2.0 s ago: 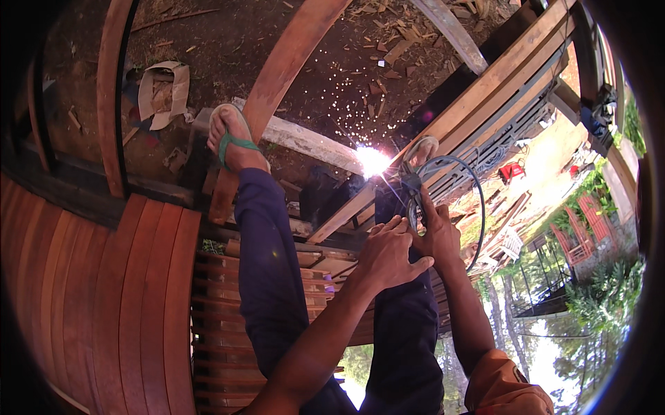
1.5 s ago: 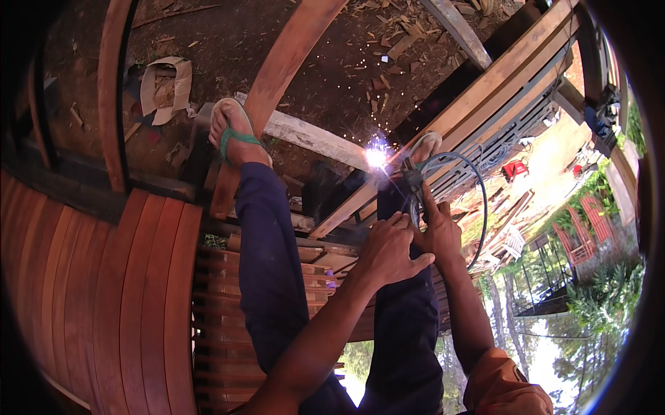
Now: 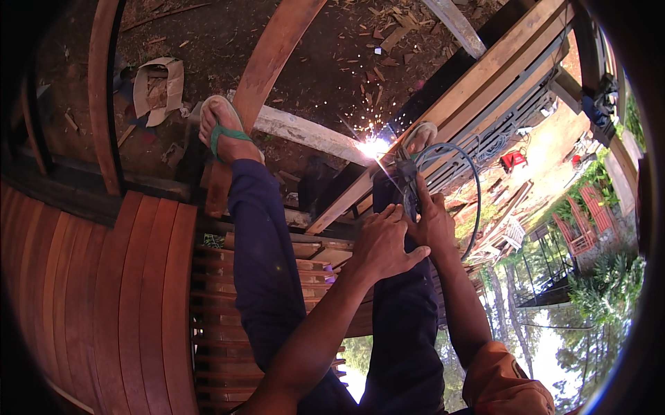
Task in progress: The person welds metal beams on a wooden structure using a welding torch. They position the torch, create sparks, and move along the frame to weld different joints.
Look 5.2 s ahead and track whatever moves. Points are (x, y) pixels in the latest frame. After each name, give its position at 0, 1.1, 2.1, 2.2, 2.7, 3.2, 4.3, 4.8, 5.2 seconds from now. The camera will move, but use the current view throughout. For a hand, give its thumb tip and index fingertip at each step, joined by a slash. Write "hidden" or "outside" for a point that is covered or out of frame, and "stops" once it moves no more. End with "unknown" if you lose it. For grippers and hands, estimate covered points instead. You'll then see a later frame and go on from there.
black welding torch (electrode holder) with cable: (410, 182) (414, 177) (409, 178) (409, 179) (406, 179) (434, 180) (533, 304) (545, 291) (543, 285)
left hand: (423, 249)/(402, 229) (424, 250)/(400, 226) (423, 251)/(401, 218) (423, 251)/(400, 217) (422, 252)/(397, 218) (368, 249)/(350, 217) (215, 394)/(197, 344) (203, 350)/(189, 304) unknown
right hand: (399, 214)/(421, 173) (399, 211)/(424, 169) (397, 210)/(419, 170) (397, 211)/(419, 170) (395, 211)/(415, 168) (408, 218)/(456, 182) (513, 326)/(519, 310) (526, 313)/(529, 298) (525, 310)/(522, 291)

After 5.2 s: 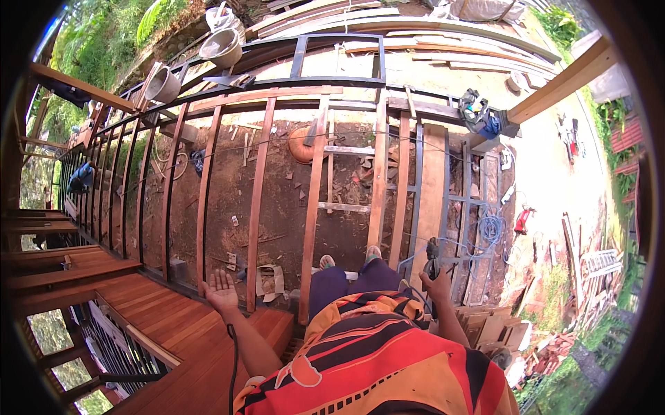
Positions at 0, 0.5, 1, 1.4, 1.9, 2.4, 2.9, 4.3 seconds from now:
black welding torch (electrode holder) with cable: (432, 257) (433, 248) (405, 232) (438, 221) (419, 232) (397, 244) (378, 205) (474, 125)
left hand: (199, 280)/(211, 273) (108, 358)/(87, 311) (243, 337)/(263, 288) (229, 383)/(250, 335) (104, 369)/(110, 333) (344, 261)/(350, 255) (341, 246)/(349, 247) (476, 136)/(464, 134)
right hand: (420, 273)/(436, 273) (420, 257)/(434, 261) (393, 248)/(412, 244) (425, 230)/(434, 234) (392, 220)/(400, 225) (388, 219)/(395, 225) (366, 215)/(377, 212) (397, 285)/(405, 295)

